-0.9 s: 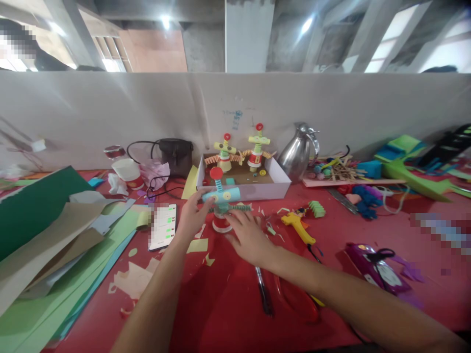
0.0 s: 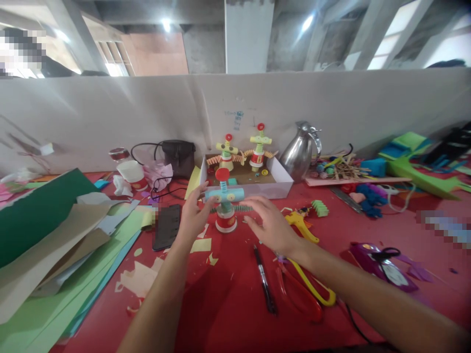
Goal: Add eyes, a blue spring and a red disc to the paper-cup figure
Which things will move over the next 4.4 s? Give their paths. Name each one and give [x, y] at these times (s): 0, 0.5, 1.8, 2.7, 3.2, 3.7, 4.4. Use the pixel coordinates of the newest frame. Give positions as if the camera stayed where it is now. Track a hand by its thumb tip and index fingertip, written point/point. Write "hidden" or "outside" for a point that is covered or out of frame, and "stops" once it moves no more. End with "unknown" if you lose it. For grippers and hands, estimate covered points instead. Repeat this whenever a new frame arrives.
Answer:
small yellow paper roll: [147, 221] [147, 221] [147, 221] [147, 221] [147, 221] [153, 220] [230, 246]
left hand: [214, 197]/[209, 183] [165, 189]/[155, 184] [273, 310]/[279, 291] [180, 277]/[190, 262] [132, 242]/[130, 238] [168, 230]/[164, 219] [231, 259]/[219, 237]
right hand: [249, 215]/[240, 204] [283, 187]/[280, 180] [308, 282]/[299, 266] [275, 300]/[268, 284] [275, 310]/[271, 289] [275, 302]/[269, 286] [274, 298]/[268, 281]

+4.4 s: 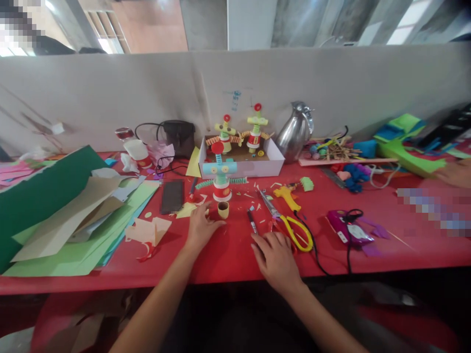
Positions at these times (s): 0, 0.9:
left hand: [224, 220]/[214, 203] [216, 212]/[210, 203]
right hand: [255, 245]/[252, 235] [268, 240]/[270, 249]

